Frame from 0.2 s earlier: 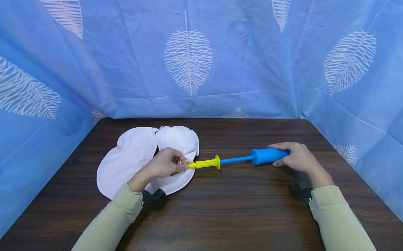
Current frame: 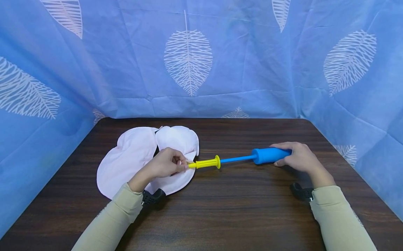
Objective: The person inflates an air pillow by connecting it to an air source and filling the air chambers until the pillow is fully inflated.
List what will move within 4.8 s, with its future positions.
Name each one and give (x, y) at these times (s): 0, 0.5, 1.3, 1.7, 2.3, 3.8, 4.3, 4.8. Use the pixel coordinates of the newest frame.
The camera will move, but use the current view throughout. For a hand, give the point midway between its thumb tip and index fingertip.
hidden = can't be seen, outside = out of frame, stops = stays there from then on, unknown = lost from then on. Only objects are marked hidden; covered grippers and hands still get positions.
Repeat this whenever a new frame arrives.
blue and yellow hand pump: (257, 157) (247, 159) (228, 162) (236, 160) (254, 156) (230, 162) (239, 160) (251, 158)
right hand: (277, 153) (265, 155) (244, 160) (252, 157) (274, 152) (247, 160) (257, 157) (270, 155)

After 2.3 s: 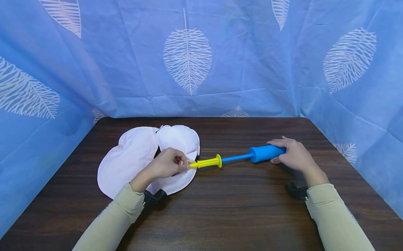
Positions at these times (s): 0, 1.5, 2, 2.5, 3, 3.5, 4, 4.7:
blue and yellow hand pump: (254, 155) (230, 161) (239, 159) (251, 157) (243, 159) (227, 163) (230, 162) (252, 157)
right hand: (274, 151) (247, 159) (257, 156) (270, 154) (261, 155) (244, 160) (247, 159) (271, 153)

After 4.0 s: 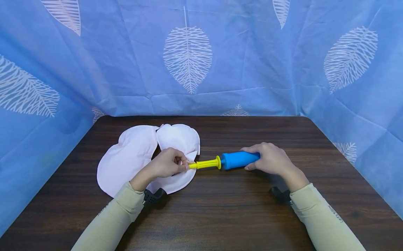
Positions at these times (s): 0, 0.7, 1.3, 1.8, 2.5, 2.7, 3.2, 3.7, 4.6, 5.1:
blue and yellow hand pump: (230, 161) (252, 156) (237, 160) (226, 163) (241, 160) (247, 159) (254, 157) (233, 161) (240, 159) (255, 156)
right hand: (247, 158) (271, 152) (254, 157) (243, 162) (260, 158) (267, 156) (273, 155) (251, 158) (258, 155) (275, 153)

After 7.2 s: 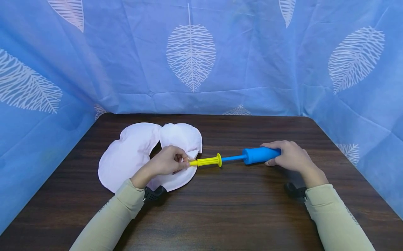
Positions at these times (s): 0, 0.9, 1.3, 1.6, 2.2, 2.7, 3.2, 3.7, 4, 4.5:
blue and yellow hand pump: (248, 157) (253, 156) (232, 159) (228, 160) (242, 157) (258, 155) (257, 154) (233, 159) stops
right hand: (268, 153) (272, 152) (249, 157) (245, 159) (260, 153) (278, 151) (276, 152) (250, 157) (245, 158) (249, 158)

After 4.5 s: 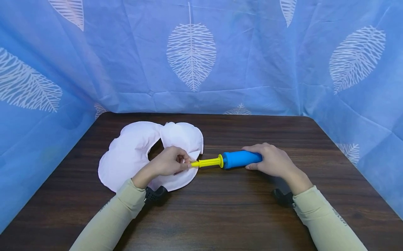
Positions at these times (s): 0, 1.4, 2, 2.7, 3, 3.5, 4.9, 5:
blue and yellow hand pump: (231, 160) (257, 156) (230, 160) (241, 157) (252, 155) (263, 155) (232, 160) (232, 160)
right hand: (249, 157) (276, 153) (247, 159) (259, 154) (270, 152) (283, 152) (248, 158) (250, 157)

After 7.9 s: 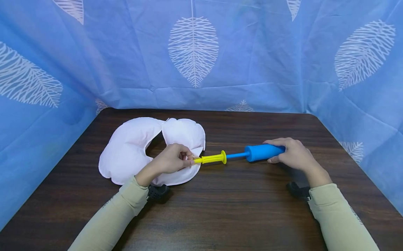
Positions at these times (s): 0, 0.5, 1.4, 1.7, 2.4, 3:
blue and yellow hand pump: (251, 154) (265, 152) (232, 158) (232, 158) (249, 154) (265, 153)
right hand: (271, 151) (286, 150) (250, 155) (250, 155) (269, 151) (287, 150)

